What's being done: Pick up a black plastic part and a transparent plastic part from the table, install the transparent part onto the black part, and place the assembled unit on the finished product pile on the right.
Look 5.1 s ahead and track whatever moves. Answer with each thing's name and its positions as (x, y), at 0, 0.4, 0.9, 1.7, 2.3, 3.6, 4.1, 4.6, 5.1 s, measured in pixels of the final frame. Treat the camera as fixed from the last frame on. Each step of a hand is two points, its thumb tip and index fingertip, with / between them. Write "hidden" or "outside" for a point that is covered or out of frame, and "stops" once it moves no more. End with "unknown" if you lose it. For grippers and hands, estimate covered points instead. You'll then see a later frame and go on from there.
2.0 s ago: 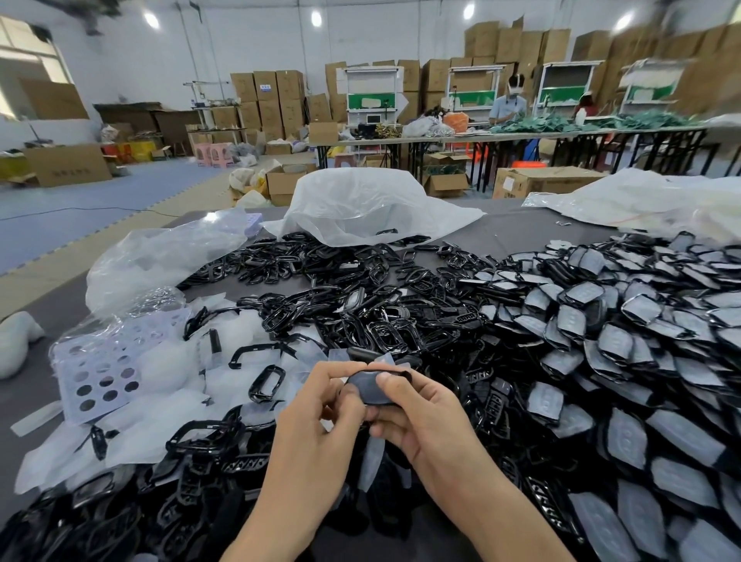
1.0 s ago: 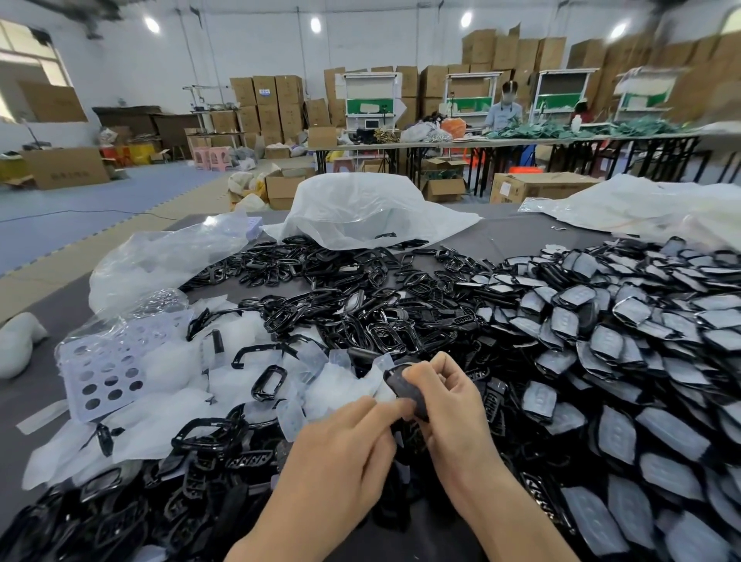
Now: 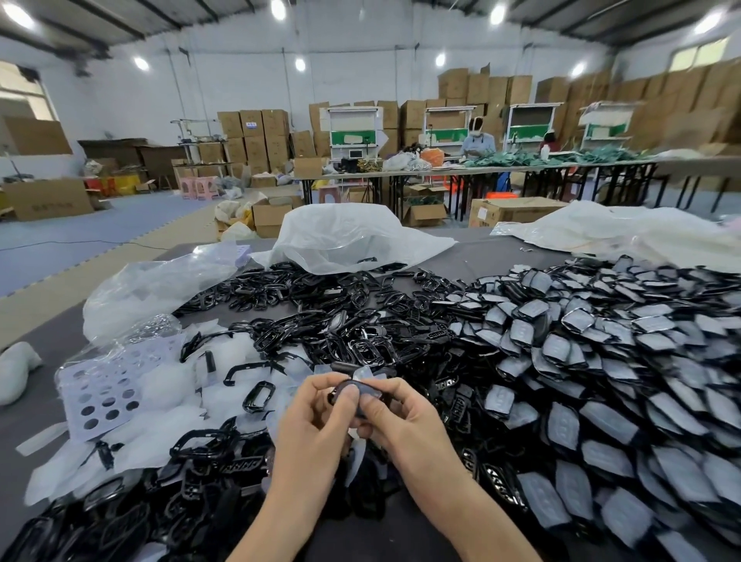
black plastic shell with translucent cover: (357, 395) (445, 398) hidden hidden hidden hidden hidden hidden hidden
black plastic key fob frame: hidden hidden hidden hidden (391, 367) (384, 381) (382, 383) (376, 380) (384, 377)
left hand: (351, 389)/(355, 388) (426, 385)/(443, 382) (415, 430)/(420, 398) (341, 396)/(330, 393) (344, 403)/(335, 413) (256, 422)/(267, 402) (285, 473)/(274, 438) (330, 452)/(325, 438) (347, 397)/(360, 395)
right hand: (358, 401)/(356, 388) (447, 399)/(442, 400) (573, 325)/(619, 312) (380, 394)/(378, 384) (399, 362)/(384, 356) (378, 381)/(384, 361) (403, 370)/(392, 359) (397, 372)/(384, 359) (393, 371)/(386, 359)

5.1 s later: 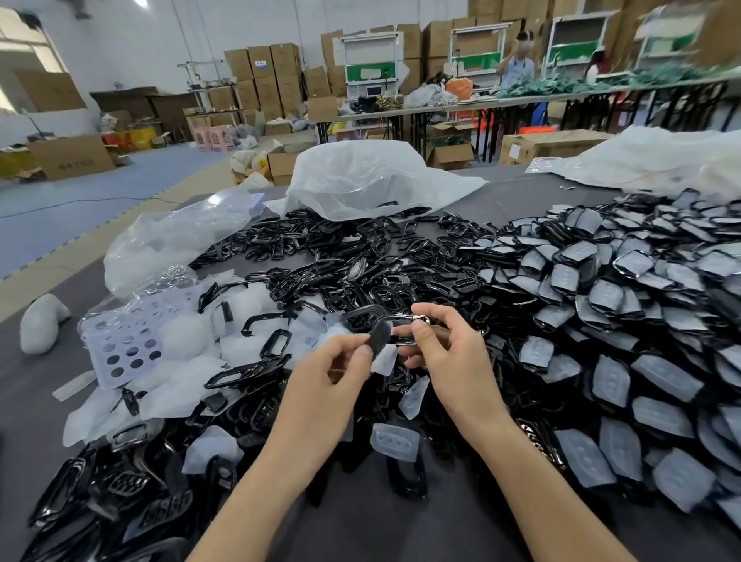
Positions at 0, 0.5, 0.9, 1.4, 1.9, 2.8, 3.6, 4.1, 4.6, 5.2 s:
black plastic key fob frame: (408, 328) (388, 337) (379, 344) (381, 343) (409, 327) (402, 325) (379, 332) (410, 319) (376, 339) (368, 341)
translucent plastic cover: hidden hidden hidden hidden hidden hidden (337, 345) (368, 350) (370, 360) (360, 355)
left hand: (367, 349)/(382, 346) (361, 344)/(377, 331) (359, 342)/(364, 341) (364, 345)/(363, 329) (391, 421)/(389, 410) (341, 354)/(343, 340) (342, 350)/(355, 354) (354, 354)/(362, 332) (354, 357)/(361, 352) (346, 349)/(345, 351)
right hand: (417, 321)/(409, 309) (402, 327)/(388, 312) (391, 331)/(376, 317) (381, 344)/(377, 332) (416, 322)/(414, 318) (407, 322)/(407, 313) (384, 331)/(375, 322) (413, 321)/(414, 309) (375, 343)/(373, 327) (365, 351)/(362, 335)

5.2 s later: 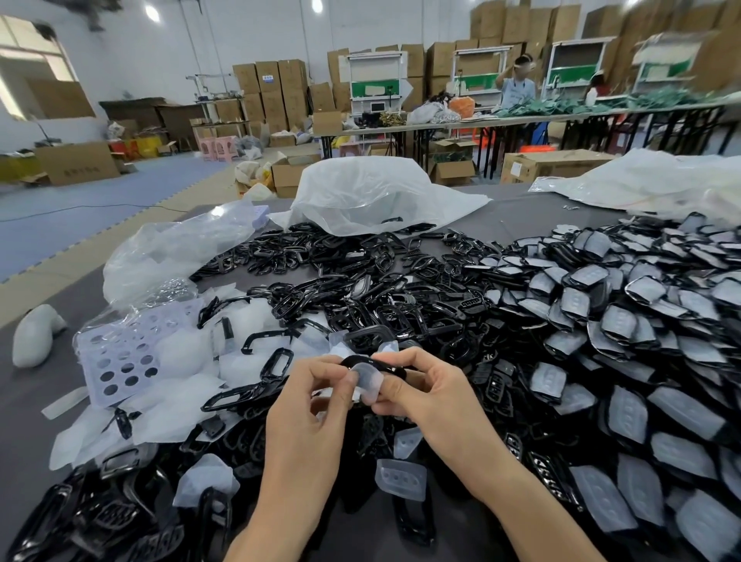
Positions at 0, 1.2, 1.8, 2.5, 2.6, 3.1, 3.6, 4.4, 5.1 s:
black plastic key fob frame: (375, 366) (377, 375) (387, 375) (385, 375) (385, 374) (381, 370) (387, 390) (416, 378) (384, 396)
translucent plastic cover: (366, 381) (370, 375) (381, 375) (379, 375) (378, 374) (373, 370) (383, 391) (414, 378) (382, 394)
left hand: (352, 375)/(351, 377) (368, 380)/(363, 381) (358, 379)/(367, 382) (362, 382)/(373, 380) (361, 382)/(373, 376) (355, 378)/(365, 375) (368, 391)/(386, 384) (391, 410)/(419, 385) (362, 391)/(382, 391)
right hand: (371, 376)/(369, 360) (369, 376)/(360, 365) (368, 378)/(368, 362) (375, 374)/(370, 362) (375, 373)/(370, 363) (387, 358)/(373, 355) (370, 384)/(373, 382) (403, 360)/(427, 370) (377, 407)/(369, 379)

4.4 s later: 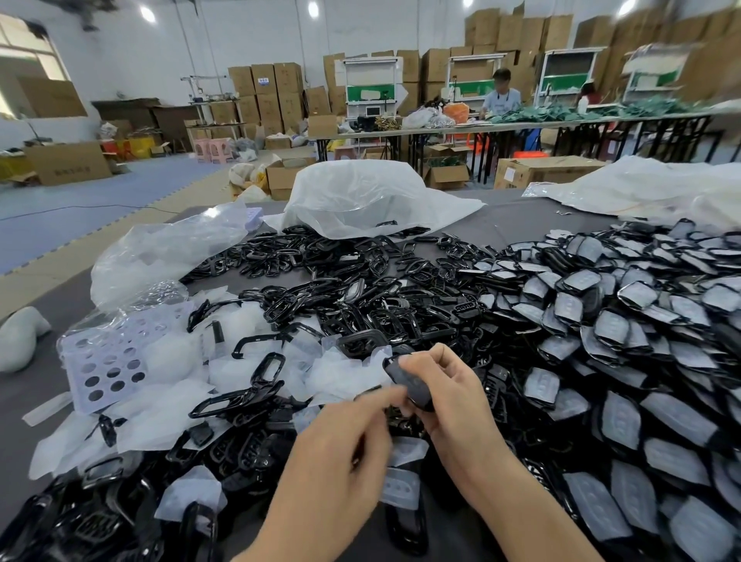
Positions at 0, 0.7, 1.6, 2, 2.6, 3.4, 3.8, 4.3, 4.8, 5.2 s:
black plastic key fob frame: (409, 384) (376, 402) hidden hidden hidden hidden hidden hidden hidden hidden
translucent plastic cover: (406, 384) (374, 401) hidden hidden hidden hidden hidden hidden hidden hidden
black plastic key fob frame: hidden hidden hidden hidden (387, 327) (429, 347) (428, 357) (415, 361) (409, 362) (398, 362)
small black button insert: hidden hidden hidden hidden hidden hidden (346, 376) (338, 370) (331, 374) (358, 381)
left hand: (383, 417)/(412, 391) (354, 397)/(374, 397) (417, 466)/(410, 423) (373, 422)/(364, 389) (368, 398)/(366, 379) (404, 443)/(387, 429) (361, 382)/(356, 350) (344, 366)/(364, 352) (330, 375)/(337, 340) (342, 370)/(347, 363)
right hand: (396, 365)/(419, 376) (369, 413)/(361, 385) (435, 340)/(439, 293) (395, 377)/(381, 354) (379, 327)/(381, 301) (435, 335)/(414, 316) (414, 362)/(412, 322) (405, 369)/(403, 339) (426, 359)/(411, 341) (413, 361)/(400, 342)

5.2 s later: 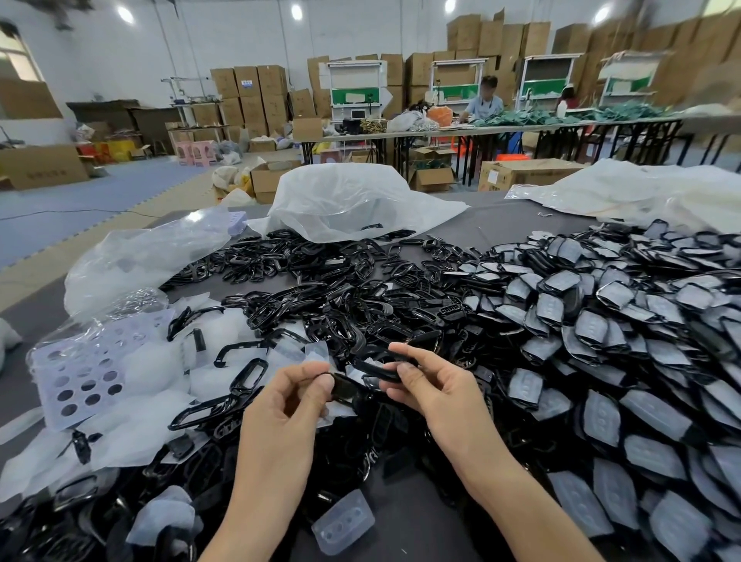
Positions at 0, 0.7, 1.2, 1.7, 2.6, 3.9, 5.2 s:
black plastic key fob frame: (383, 367) (357, 394) (365, 394) (395, 374) (376, 381) (390, 363) (375, 381)
small black button insert: (343, 388) (356, 395) hidden hidden hidden hidden hidden
translucent plastic cover: hidden hidden hidden (306, 380) (345, 364) (383, 396) (369, 381)
left hand: (326, 377)/(332, 369) (344, 393)/(345, 377) (348, 391)/(358, 378) (306, 366)/(314, 363) (339, 373)/(347, 357) (366, 387)/(372, 378) (355, 383)/(368, 376)
right hand: (399, 365)/(386, 346) (378, 384)/(359, 372) (357, 400)/(349, 385) (392, 368)/(388, 358) (370, 376)/(364, 364) (390, 369)/(382, 348) (373, 373)/(360, 368)

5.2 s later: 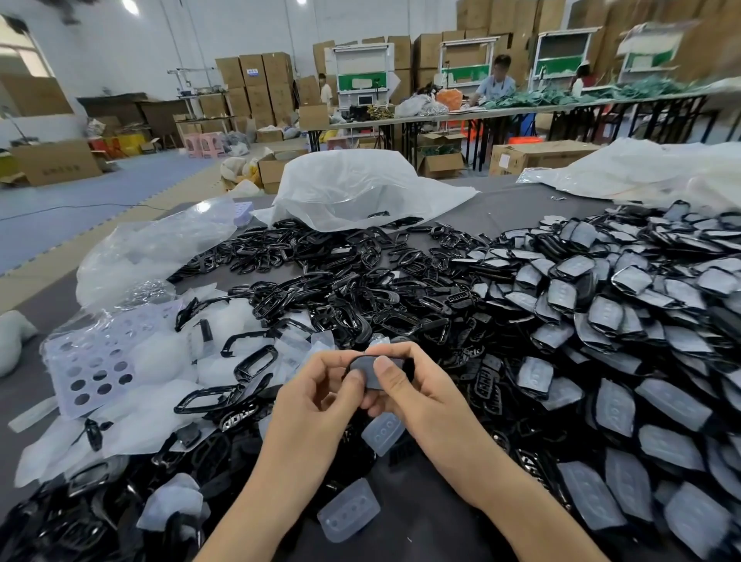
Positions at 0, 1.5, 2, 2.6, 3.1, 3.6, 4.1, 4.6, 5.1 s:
black plastic key fob frame: (380, 371) (407, 376) (404, 385) (394, 368) hidden hidden hidden hidden hidden
translucent plastic cover: (374, 371) (405, 376) (400, 387) (391, 364) hidden hidden hidden hidden hidden
small black button insert: hidden hidden hidden hidden hidden hidden (333, 353) (319, 347) (308, 334)
black plastic piece: hidden hidden hidden hidden hidden hidden (395, 375) (376, 357) (387, 369)
left hand: (360, 372)/(372, 365) (390, 405)/(414, 387) (370, 371)/(380, 359) (345, 370)/(360, 361) (458, 510)/(453, 429) (347, 426)/(340, 391) (334, 367)/(332, 335) (322, 355)/(336, 351) (303, 343)/(325, 341)
right hand: (378, 363)/(364, 357) (393, 357)/(413, 370) (383, 367)/(402, 376) (391, 374)/(376, 346) (542, 281)/(587, 248) (375, 378)/(366, 354) (382, 372)/(369, 332) (363, 372)/(358, 340) (385, 385)/(361, 356)

